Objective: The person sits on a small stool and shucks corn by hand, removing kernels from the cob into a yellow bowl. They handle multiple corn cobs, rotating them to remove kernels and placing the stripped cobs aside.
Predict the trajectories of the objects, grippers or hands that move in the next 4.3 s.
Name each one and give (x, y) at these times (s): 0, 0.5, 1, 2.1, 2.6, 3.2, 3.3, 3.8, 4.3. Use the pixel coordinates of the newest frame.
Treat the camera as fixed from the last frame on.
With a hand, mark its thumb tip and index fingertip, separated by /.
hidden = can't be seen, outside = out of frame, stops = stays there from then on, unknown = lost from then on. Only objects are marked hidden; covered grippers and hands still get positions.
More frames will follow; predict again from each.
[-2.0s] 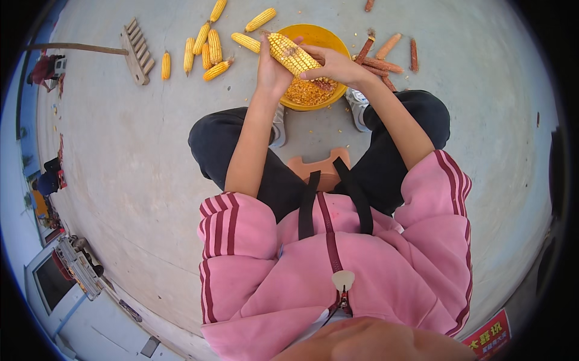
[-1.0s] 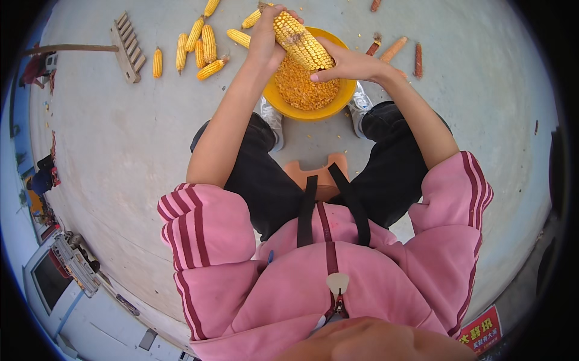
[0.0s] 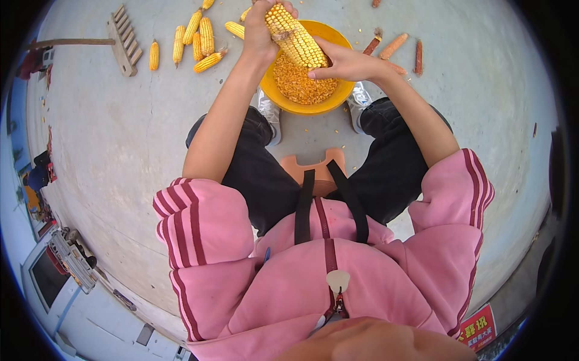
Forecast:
right hand: (306, 75)/(299, 47) (311, 75)/(302, 46) (308, 68)/(300, 39) (304, 71)/(302, 47) (306, 36)/(308, 21) (310, 37)/(309, 29) (310, 36)/(309, 29) (319, 27)/(320, 20) (316, 27)/(318, 18)

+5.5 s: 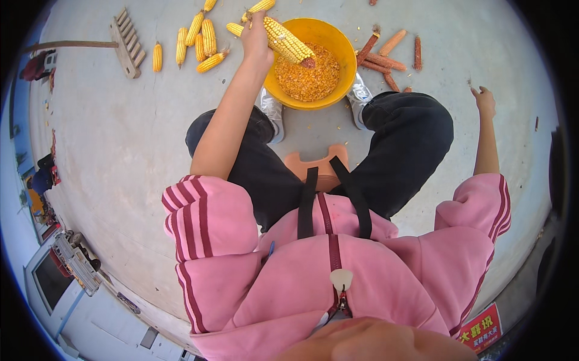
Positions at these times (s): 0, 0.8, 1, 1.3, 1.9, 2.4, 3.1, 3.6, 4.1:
yellow ear of corn: (286, 42) (289, 92) (295, 96) (293, 102) (298, 103) (297, 113) (299, 114) (303, 102) (302, 99)
pale orange stripped cob: (392, 42) (392, 42) (392, 42) (392, 42) (392, 42) (392, 42) (397, 42) (381, 17) (314, 87)
dark red stripped cob with stalk: (366, 48) (366, 48) (366, 48) (366, 48) (366, 48) (371, 45) (381, 69) stops
left hand: (260, 10)/(267, 14) (254, 92)/(261, 87) (283, 117)/(288, 108) (294, 121)/(292, 113) (310, 125)/(291, 104) (311, 133)/(287, 112) (312, 134)/(288, 115) (312, 116)/(292, 103) (317, 121)/(292, 97)
right hand: (474, 91)/(481, 88) (321, 83)/(306, 94) (305, 85)/(294, 97) (300, 100)/(292, 106) (368, 69)/(361, 71) (361, 60)/(364, 54) (391, 57)/(389, 49) (375, 20)/(382, 12) (310, 91)/(311, 75)

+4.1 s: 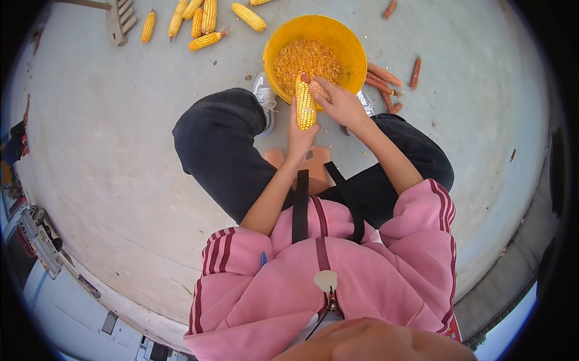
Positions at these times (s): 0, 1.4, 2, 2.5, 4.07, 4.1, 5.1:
pale orange stripped cob: (324, 94) (347, 110) (333, 112) (345, 117) hidden hidden (317, 94)
left hand: (316, 127)/(294, 97) (319, 125)/(300, 93) (305, 117)/(310, 109) (296, 102)/(321, 112) (297, 97)/(321, 108) stops
right hand: (318, 96)/(319, 80) (323, 74)/(323, 68) (312, 83)/(314, 82) (320, 84)/(324, 76) (305, 86)/(306, 76) (303, 84)/(304, 75) (314, 88)/(312, 79)

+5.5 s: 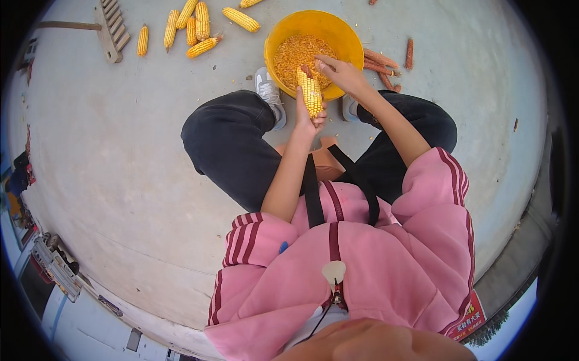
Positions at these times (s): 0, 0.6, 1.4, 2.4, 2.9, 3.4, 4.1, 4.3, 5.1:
pale orange stripped cob: (326, 69) (317, 81) (328, 53) (324, 79) (322, 75) (316, 73) (327, 85) (314, 73) (327, 85)
right hand: (319, 67)/(316, 58) (312, 78)/(309, 72) (320, 53)/(322, 43) (323, 80)/(322, 68) (320, 78)/(317, 65) (314, 75)/(312, 63) (326, 84)/(323, 71) (312, 71)/(312, 61) (328, 84)/(323, 70)

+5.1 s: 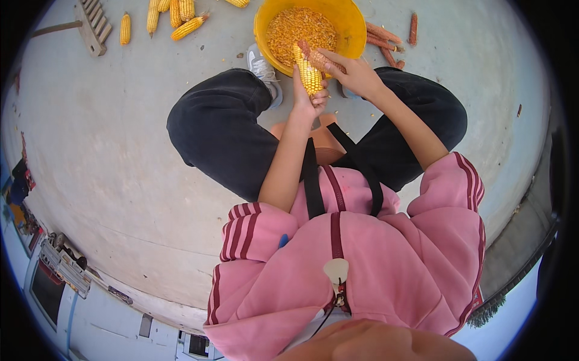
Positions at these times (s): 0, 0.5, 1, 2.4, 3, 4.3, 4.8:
pale orange stripped cob: (324, 63) (320, 64) (317, 66) (335, 62) (334, 44) (319, 59) (331, 69)
right hand: (325, 62)/(319, 46) (322, 66)/(315, 51) (318, 66)/(314, 54) (336, 63)/(331, 47) (331, 51)/(327, 33) (319, 66)/(310, 48) (330, 73)/(323, 56)

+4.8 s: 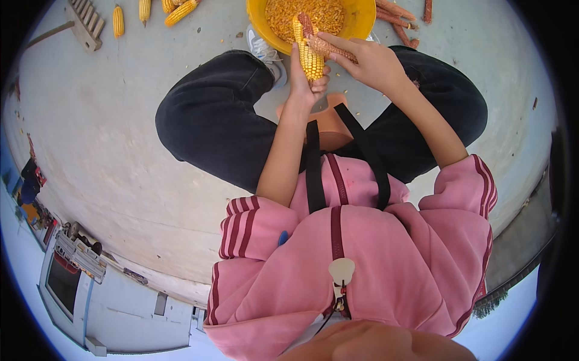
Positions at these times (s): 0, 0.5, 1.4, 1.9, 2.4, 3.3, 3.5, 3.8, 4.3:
pale orange stripped cob: (333, 50) (335, 33) (339, 32) (328, 29) (353, 43) (345, 60) (341, 56) (331, 37) (328, 43)
right hand: (332, 55)/(324, 35) (330, 40)/(323, 19) (336, 41)/(328, 18) (327, 39)/(319, 17) (350, 52)/(343, 28) (342, 67)/(336, 42) (338, 65)/(331, 40) (331, 44)/(323, 22) (328, 49)/(313, 30)

